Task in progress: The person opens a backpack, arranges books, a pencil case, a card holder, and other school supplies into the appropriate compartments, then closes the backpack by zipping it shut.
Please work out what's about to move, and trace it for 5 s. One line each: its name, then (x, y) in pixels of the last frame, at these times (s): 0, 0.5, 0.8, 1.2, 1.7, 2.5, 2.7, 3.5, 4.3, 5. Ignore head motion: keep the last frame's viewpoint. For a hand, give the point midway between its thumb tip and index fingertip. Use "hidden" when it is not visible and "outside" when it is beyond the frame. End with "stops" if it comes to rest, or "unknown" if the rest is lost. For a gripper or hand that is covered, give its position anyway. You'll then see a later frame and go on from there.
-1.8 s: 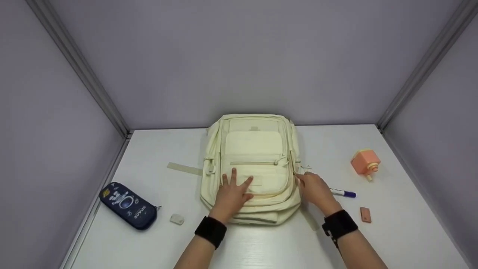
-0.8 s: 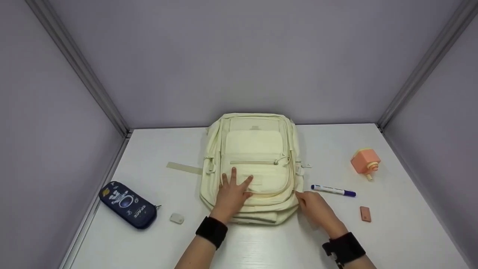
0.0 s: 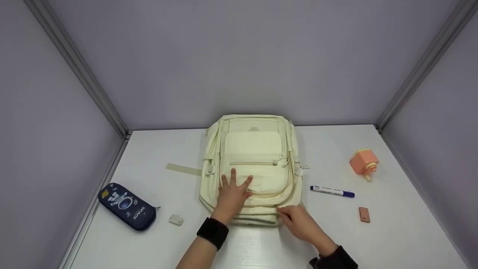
left hand: (253, 183) (253, 183) (252, 190) (260, 206) (259, 207) (256, 207) (251, 207) (229, 206) (220, 197) (212, 178)
right hand: (278, 211) (262, 212) (263, 214) (258, 216) (263, 212) (267, 201) (268, 201) (269, 199) (272, 197) (274, 195)

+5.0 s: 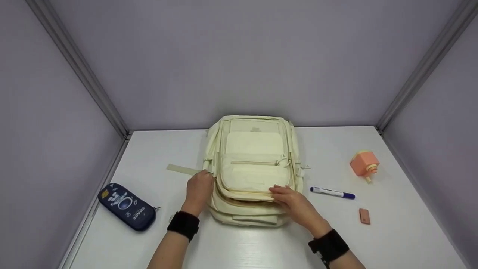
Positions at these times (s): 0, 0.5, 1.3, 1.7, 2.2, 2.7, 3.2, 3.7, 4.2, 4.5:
left hand: (212, 178) (213, 167) (213, 156) (214, 154) (229, 154) (249, 179) (242, 178) (240, 172) (240, 165) (233, 165)
right hand: (274, 196) (274, 197) (274, 196) (274, 196) (273, 191) (275, 184) (274, 181) (280, 172) (282, 167) (282, 160)

